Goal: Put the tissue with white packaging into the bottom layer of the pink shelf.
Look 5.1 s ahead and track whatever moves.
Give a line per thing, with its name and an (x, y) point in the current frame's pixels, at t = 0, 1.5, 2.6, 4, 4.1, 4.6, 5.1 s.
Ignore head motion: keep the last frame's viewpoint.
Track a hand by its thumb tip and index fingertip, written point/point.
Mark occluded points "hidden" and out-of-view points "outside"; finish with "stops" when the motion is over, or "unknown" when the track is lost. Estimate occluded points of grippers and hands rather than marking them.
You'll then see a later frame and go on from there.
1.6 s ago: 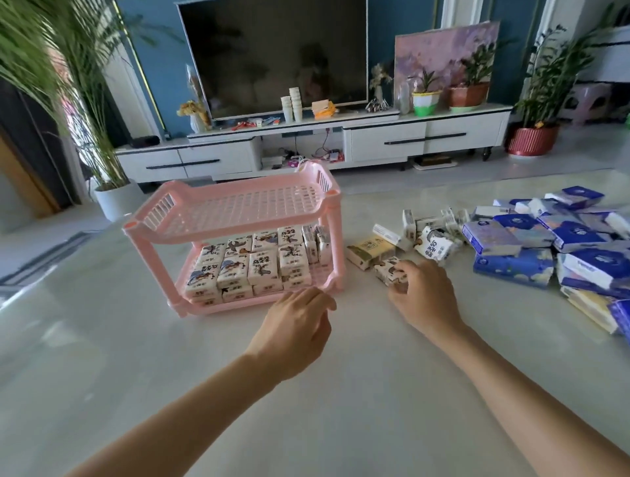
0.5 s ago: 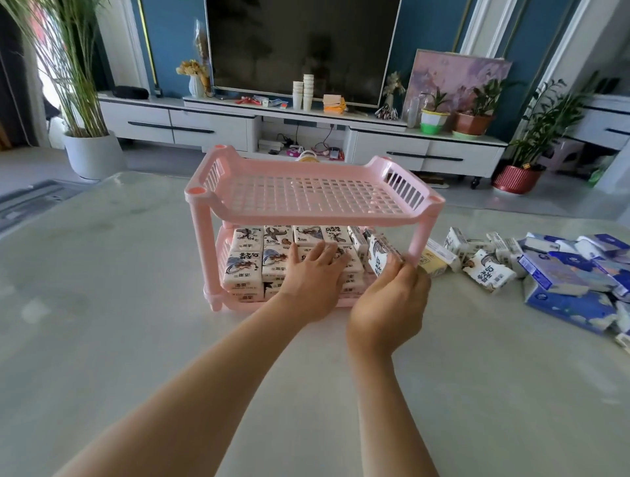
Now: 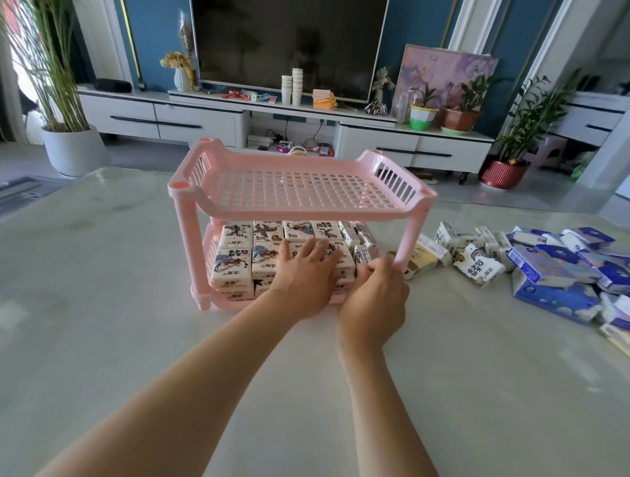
white printed tissue pack: (365, 257) (441, 299) (365, 248) hidden hidden hidden (363, 260)
left hand: (338, 265)/(342, 242) (362, 277)/(359, 261) (359, 285)/(362, 269) (356, 265)/(319, 223) (361, 267)/(319, 223) (361, 269)/(331, 222) (355, 266)/(336, 227)
right hand: (358, 267)/(369, 261) (466, 297)/(463, 290) (369, 255)/(368, 257) (345, 221)/(349, 221) (337, 225)/(347, 215) (317, 232)/(342, 220) (354, 214)/(349, 226)

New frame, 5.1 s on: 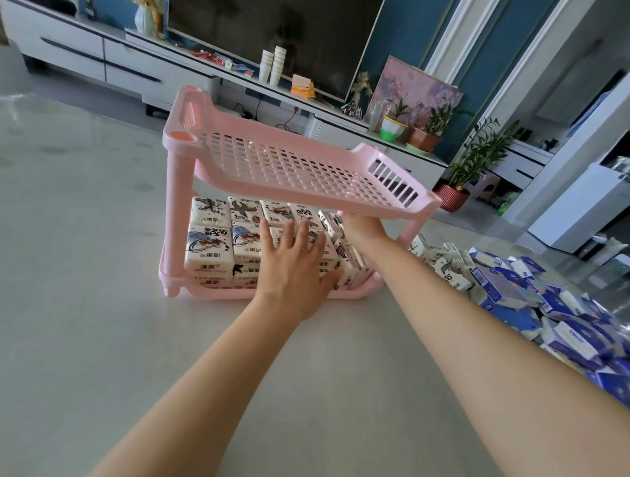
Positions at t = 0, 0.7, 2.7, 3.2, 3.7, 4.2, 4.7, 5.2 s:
white printed tissue pack: (452, 274) (452, 274) (452, 274) (452, 274) (452, 274) (452, 274) (452, 274) (433, 278)
left hand: (342, 265)/(325, 220) (345, 272)/(325, 227) (314, 271)/(291, 205) (316, 270)/(295, 211) (319, 266)/(297, 203) (268, 344)/(267, 320) (380, 346)/(367, 329) (364, 346)/(365, 332)
right hand: (344, 210)/(336, 222) (357, 261)/(348, 249) unknown

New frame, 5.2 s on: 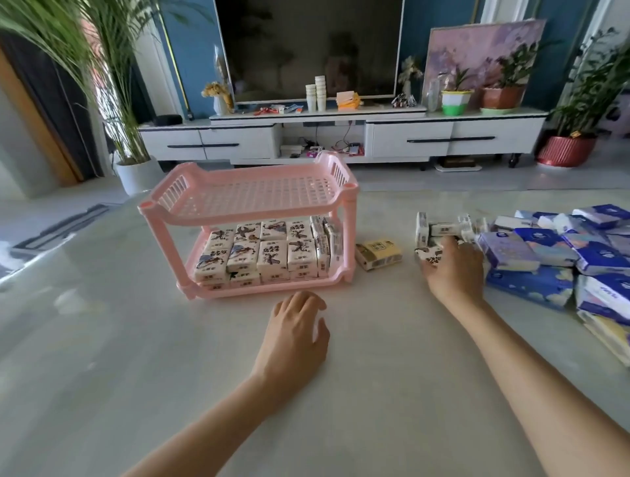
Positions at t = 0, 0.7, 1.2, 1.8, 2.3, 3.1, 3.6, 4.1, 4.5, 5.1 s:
white printed tissue pack: (431, 256) (308, 306) (228, 275) (228, 281) (231, 281) (225, 282) (219, 281) (218, 280) (219, 280) (226, 281)
left hand: (318, 323)/(323, 312) (204, 311)/(216, 299) (178, 291)/(162, 272) (212, 260)/(188, 251) (212, 264)/(194, 252) (227, 277)/(192, 252) (220, 279)/(190, 269) (218, 278)/(190, 266) (216, 277)/(192, 265) (362, 377)/(379, 352)
right hand: (423, 257)/(445, 245) (307, 313)/(297, 292) (235, 272)/(226, 259) (226, 279)/(224, 269) (246, 223)/(243, 241) (234, 226)/(239, 240) (219, 223)/(229, 231) (241, 219)/(245, 235) (241, 221)/(242, 238) (518, 300)/(488, 278)

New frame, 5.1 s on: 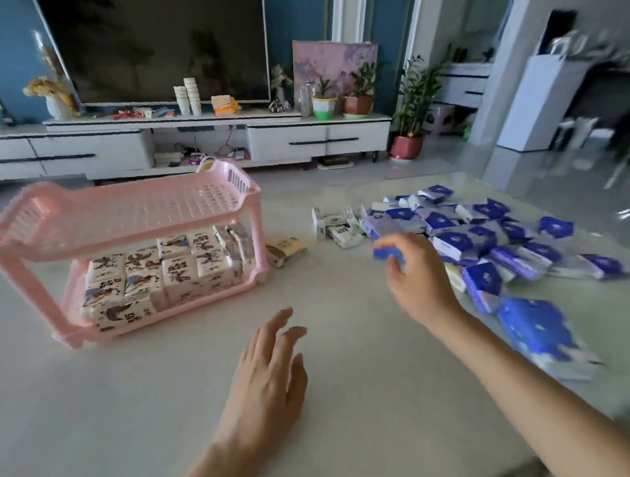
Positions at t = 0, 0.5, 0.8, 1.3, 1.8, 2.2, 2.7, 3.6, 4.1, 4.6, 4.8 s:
white printed tissue pack: (318, 223) (318, 223) (318, 223) (329, 221) (282, 304) (181, 274) (195, 280) (180, 296) stops
left hand: (299, 356)/(309, 330) (337, 307)/(336, 290) (330, 239)/(327, 209) (335, 235)/(332, 196) (312, 329)/(286, 270) (101, 360)/(101, 334) (138, 330)/(129, 289) (146, 332)/(128, 293) (149, 330)/(134, 286) (197, 334)/(195, 304) (197, 334)/(195, 307)
right hand: (399, 262)/(377, 249) (399, 265)/(383, 253) (366, 289)/(357, 285) (367, 281)/(355, 276) (281, 311)/(277, 301) (198, 264)/(188, 247) (209, 274)/(191, 266) (187, 286)/(182, 279) (200, 298)/(185, 298) (317, 238)/(315, 220) (325, 233)/(332, 224)

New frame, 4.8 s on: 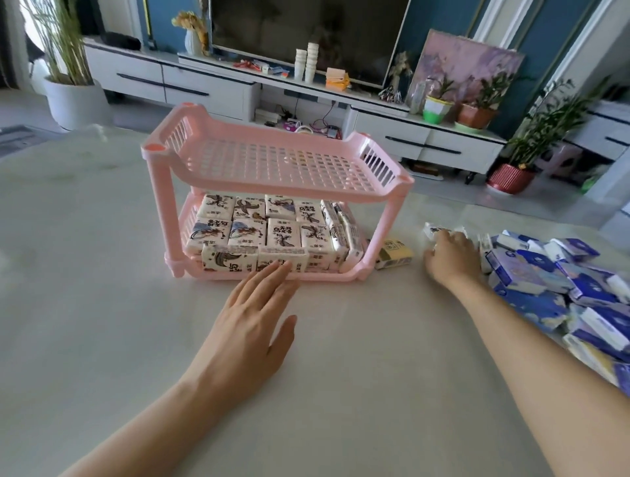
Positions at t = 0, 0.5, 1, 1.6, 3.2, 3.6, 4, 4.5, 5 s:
white printed tissue pack: (443, 257) (434, 255) (349, 268) (330, 255) (347, 269) stops
left hand: (294, 314)/(295, 282) (295, 313)/(295, 288) (285, 311)/(285, 288) (248, 289)/(245, 245) (252, 281)/(233, 233) (253, 281)/(231, 237) (253, 281)/(235, 236) (204, 260)/(173, 221) (194, 257)/(189, 243)
right hand: (433, 249)/(441, 241) (431, 261)/(452, 250) (361, 280)/(352, 259) (340, 250)/(326, 240) (304, 193)/(315, 194) (288, 195)/(297, 211) unknown

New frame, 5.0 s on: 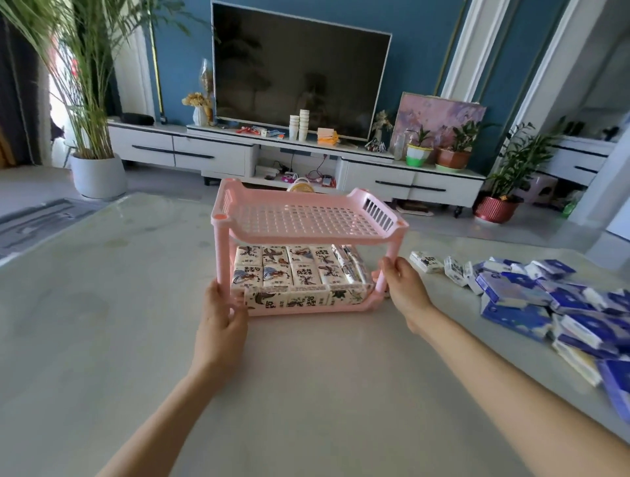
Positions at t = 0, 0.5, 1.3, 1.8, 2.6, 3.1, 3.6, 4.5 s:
pink two-tier plastic shelf: (307, 248) (340, 278) (309, 281) stops
white printed tissue pack: (455, 270) (455, 270) (455, 270) (455, 270) (458, 273) (487, 274) (357, 331) (282, 286)
lavender tissue pack: (505, 289) (505, 289) (505, 289) (505, 289) (505, 289) (540, 360) (526, 367) (526, 367)
left hand: (242, 297)/(237, 286) (258, 364)/(271, 322) (449, 378)/(448, 372) (477, 302)/(479, 274) (471, 281)/(446, 271) (502, 348)/(486, 331) (328, 381)/(361, 406) (260, 337)/(241, 315)
right hand: (382, 256)/(375, 267) (434, 296)/(425, 302) (482, 327)/(470, 321) (494, 253)/(484, 250) (462, 280)/(445, 260) (490, 291)/(475, 257) (350, 356)/(337, 306) (275, 288)/(287, 282)

